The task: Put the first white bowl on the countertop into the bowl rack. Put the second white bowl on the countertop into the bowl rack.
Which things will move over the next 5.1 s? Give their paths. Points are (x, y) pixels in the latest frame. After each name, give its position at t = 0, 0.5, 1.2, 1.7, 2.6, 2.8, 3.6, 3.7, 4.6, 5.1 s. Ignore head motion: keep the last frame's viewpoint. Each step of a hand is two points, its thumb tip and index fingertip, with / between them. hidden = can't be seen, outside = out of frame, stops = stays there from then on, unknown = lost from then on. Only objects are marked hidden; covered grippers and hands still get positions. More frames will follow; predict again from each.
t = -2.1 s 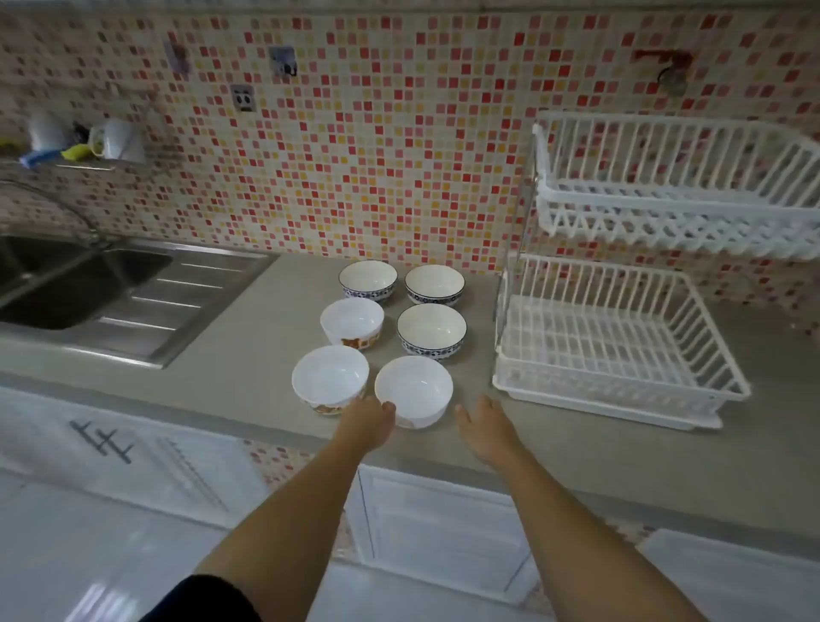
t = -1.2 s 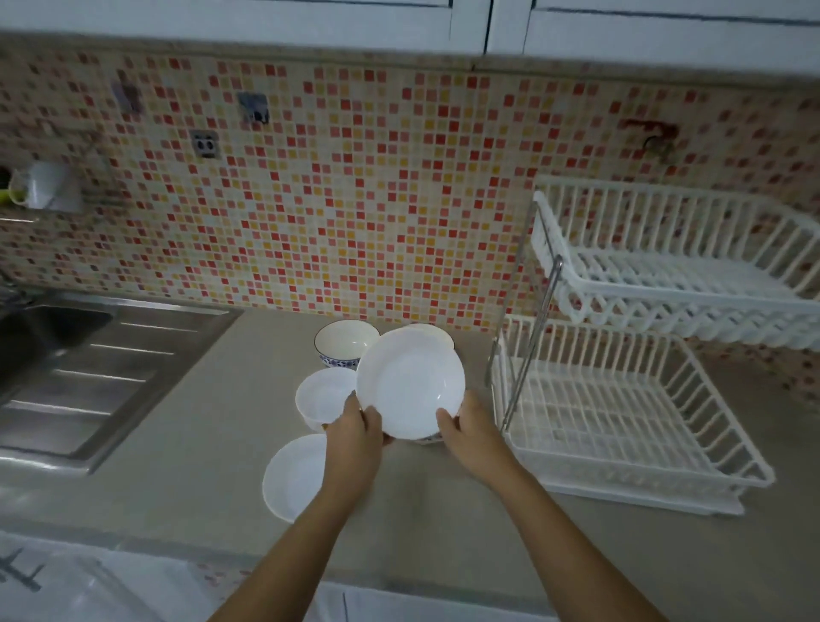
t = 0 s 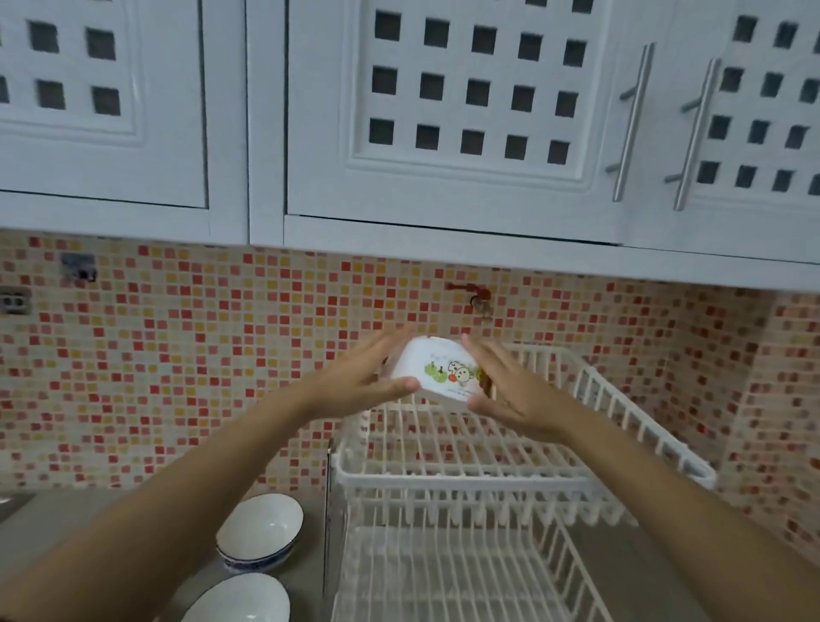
white bowl with green cartoon print: (438, 369) (431, 405) (430, 412) (427, 412) (427, 412) (427, 412) (427, 412) (427, 412) hidden hidden
white bowl with bear and flower print: outside outside outside outside outside (75, 554) (426, 315) (438, 337) (429, 408) (427, 402)
left hand: (424, 388)/(419, 327) (417, 439)/(416, 378) (412, 427)/(413, 365) (186, 394)/(183, 374) outside (2, 519)/outside (387, 299)/(389, 287) (409, 322)/(403, 307) (431, 416)/(416, 374) (380, 344)/(368, 315)
right hand: (459, 405)/(454, 333) (444, 433)/(427, 366) (445, 415)/(437, 358) (194, 399)/(223, 351) outside (142, 539)/(166, 502) (452, 349)/(476, 285) (460, 360)/(483, 298) (450, 438)/(447, 363) (406, 352)/(417, 319)

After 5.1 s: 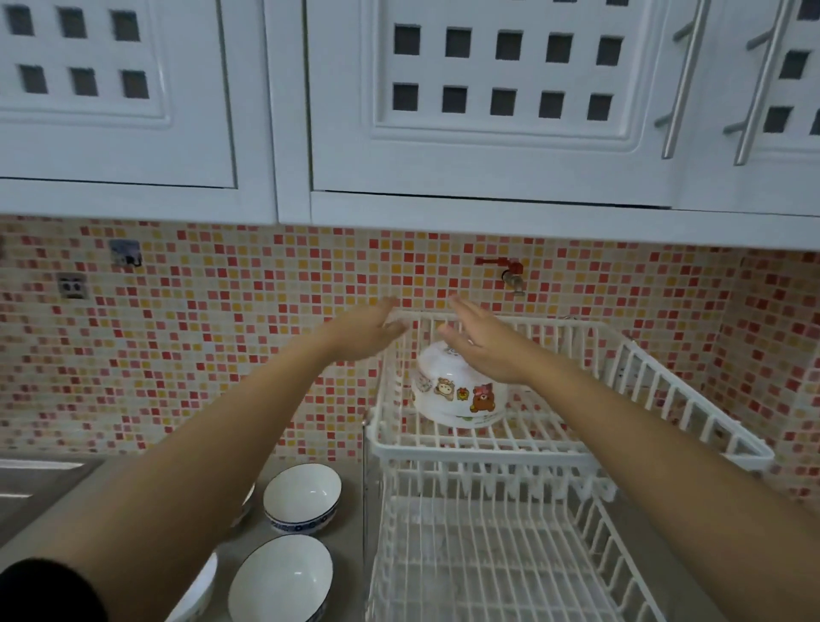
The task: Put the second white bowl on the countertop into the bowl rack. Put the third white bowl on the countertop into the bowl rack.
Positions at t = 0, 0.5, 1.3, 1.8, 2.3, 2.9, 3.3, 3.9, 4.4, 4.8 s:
white bowl with brown bear print: (196, 590) (196, 590) (168, 590) (162, 483) (261, 328) (469, 318) (474, 364) (471, 383) (466, 388) (466, 388)
left hand: (412, 319)/(400, 290) (187, 404)/(182, 385) outside/(108, 605) (108, 490)/(110, 476) (199, 310)/(218, 292) (450, 341)/(437, 291) (466, 413)/(450, 311) (459, 429)/(446, 333) (415, 339)/(410, 297) (259, 355)/(260, 324)
right hand: (438, 327)/(449, 294) (198, 418)/(224, 376) (210, 563)/(219, 550) (204, 475)/(217, 449) (326, 299)/(325, 269) (504, 353)/(507, 276) (496, 419)/(488, 329) (492, 438)/(494, 331) (469, 357)/(482, 291) (293, 385)/(326, 336)

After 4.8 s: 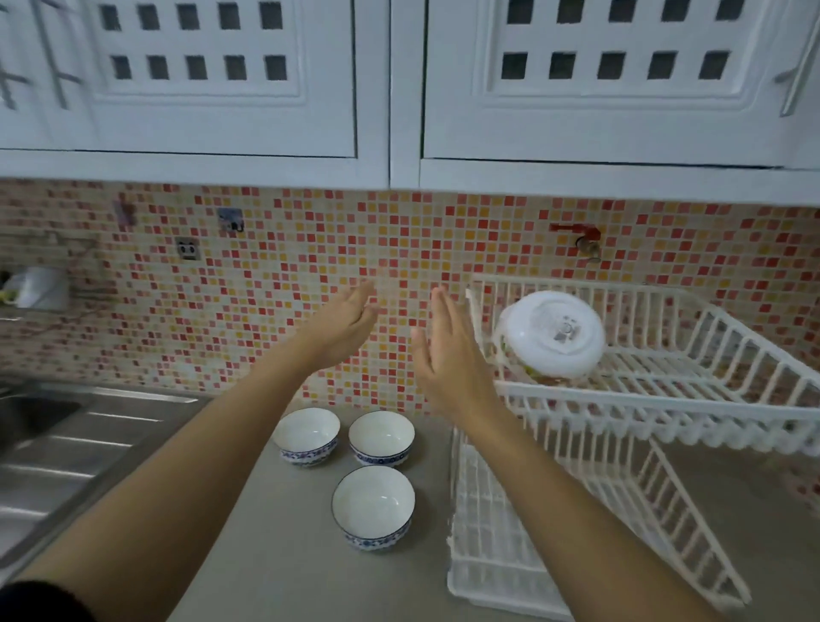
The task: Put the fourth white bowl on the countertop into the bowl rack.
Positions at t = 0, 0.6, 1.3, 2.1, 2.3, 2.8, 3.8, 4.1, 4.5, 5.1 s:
white bowl with blue floral bands: (373, 507) (371, 504) (360, 467) (412, 265) (543, 253) (764, 252) (698, 352) (682, 364) (676, 364) (669, 354)
left hand: (377, 301)/(371, 277) (335, 474)/(333, 478) (308, 461)/(309, 458) (347, 224)/(361, 227) (492, 216)/(498, 189) (784, 293)/(717, 211) (723, 389)/(681, 327) (698, 399)/(675, 314) (686, 399)/(664, 322) (681, 364)/(664, 319)
right hand: (413, 325)/(435, 286) (394, 477)/(419, 465) (389, 475)/(398, 451) (485, 219)/(488, 197) (629, 216)/(629, 192) outside (737, 397)/(698, 312) (720, 407)/(685, 326) (714, 403)/(683, 323) (699, 369)/(676, 318)

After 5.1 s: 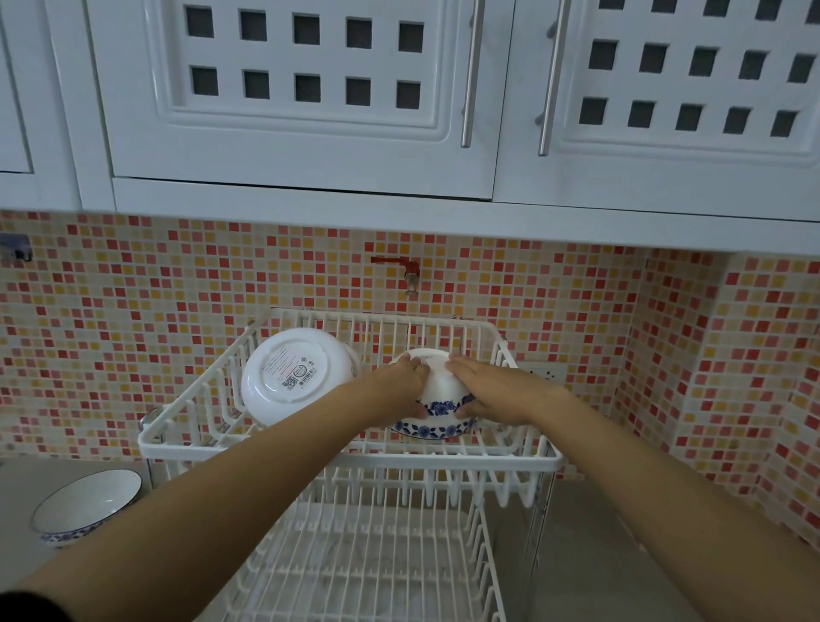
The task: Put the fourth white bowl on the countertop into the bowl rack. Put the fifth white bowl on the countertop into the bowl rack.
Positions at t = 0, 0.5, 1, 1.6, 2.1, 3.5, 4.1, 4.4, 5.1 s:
white bowl with blue floral bands: (436, 395) (424, 408) stops
white bowl with blue floral bands: (58, 504) (58, 504) (58, 504) (58, 504) (81, 502) (85, 330) (397, 304) (438, 288) (449, 359)
left hand: (429, 408)/(428, 358) (408, 344)/(407, 297) (111, 337)/(117, 302) outside (48, 500)/(37, 513) outside/(41, 271) (341, 291)/(378, 243) (426, 318)/(415, 260) (437, 398)/(435, 307)
right hand: (453, 412)/(444, 355) (424, 353)/(432, 310) (118, 357)/(159, 303) (18, 470)/(73, 441) (88, 505)/(110, 521) (138, 304)/(169, 283) (451, 295)/(463, 265) (479, 317)/(479, 254) (463, 399)/(464, 316)

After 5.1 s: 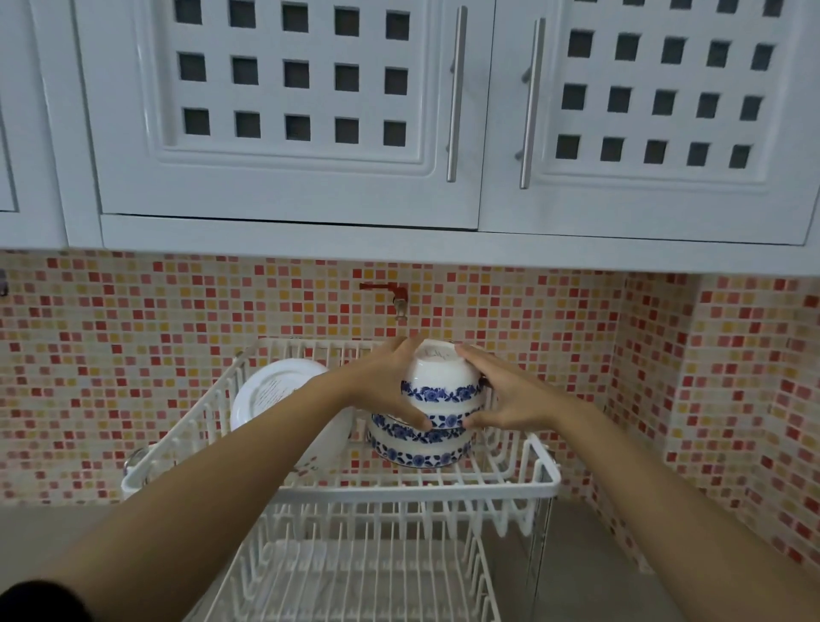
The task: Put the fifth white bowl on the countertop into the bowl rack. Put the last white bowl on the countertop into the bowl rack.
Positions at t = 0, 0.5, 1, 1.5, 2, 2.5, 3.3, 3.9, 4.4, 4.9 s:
white bowl with blue floral bands: (441, 385) (430, 400) (432, 403) (412, 405) stops
white bowl with blue patterned rim: (199, 547) (199, 547) (199, 547) (199, 547) (199, 547) (199, 547) (188, 549) (118, 468) (16, 393) (250, 308)
left hand: (431, 425)/(426, 333) (420, 441)/(413, 365) (421, 453)/(413, 366) (356, 327)/(348, 289) (25, 365)/(36, 345) (9, 502)/(27, 490) (125, 536)/(134, 534) (53, 430)/(73, 433) outside (74, 315)/(158, 251)
right hand: (457, 425)/(455, 341) (449, 435)/(439, 360) (453, 445)/(441, 362) (380, 362)/(406, 300) outside/(64, 348) (56, 512)/(115, 477) (186, 567)/(193, 574) (119, 475)/(143, 447) (39, 367)/(37, 349) (308, 319)/(309, 256)

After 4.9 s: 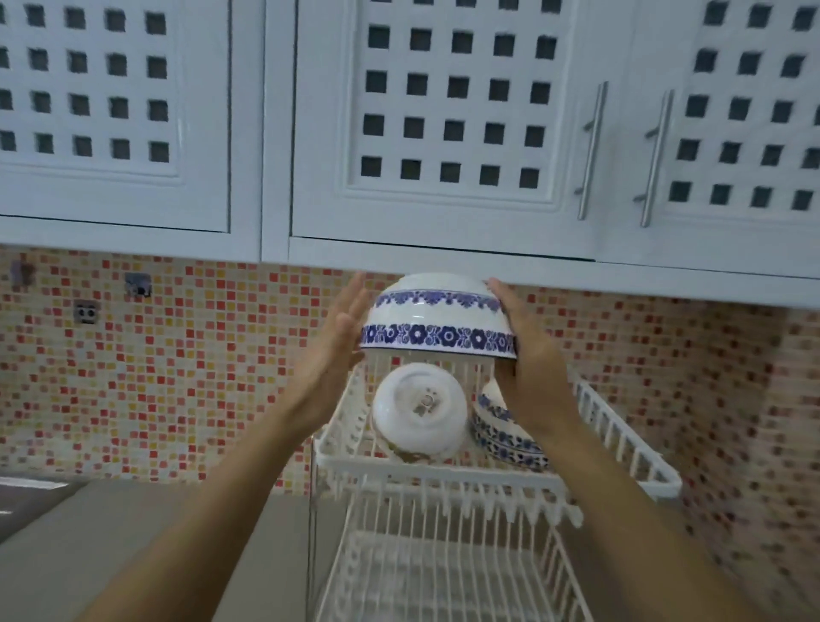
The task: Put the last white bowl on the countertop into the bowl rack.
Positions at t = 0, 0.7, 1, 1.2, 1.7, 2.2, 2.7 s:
white bowl with blue patterned rim: (438, 318) (552, 385) (554, 406) (553, 414) stops
left hand: (370, 316)/(386, 272) (550, 426)/(542, 364) (550, 458)/(537, 378) (550, 471)/(543, 376) (546, 477)/(529, 365) (540, 470)/(519, 366) (520, 398)/(497, 355)
right hand: (494, 329)/(493, 279) (584, 448)/(585, 338) (571, 457)/(570, 361) (571, 473)/(563, 368) (570, 477)/(566, 370) (565, 474)/(569, 368) (567, 406)/(571, 358)

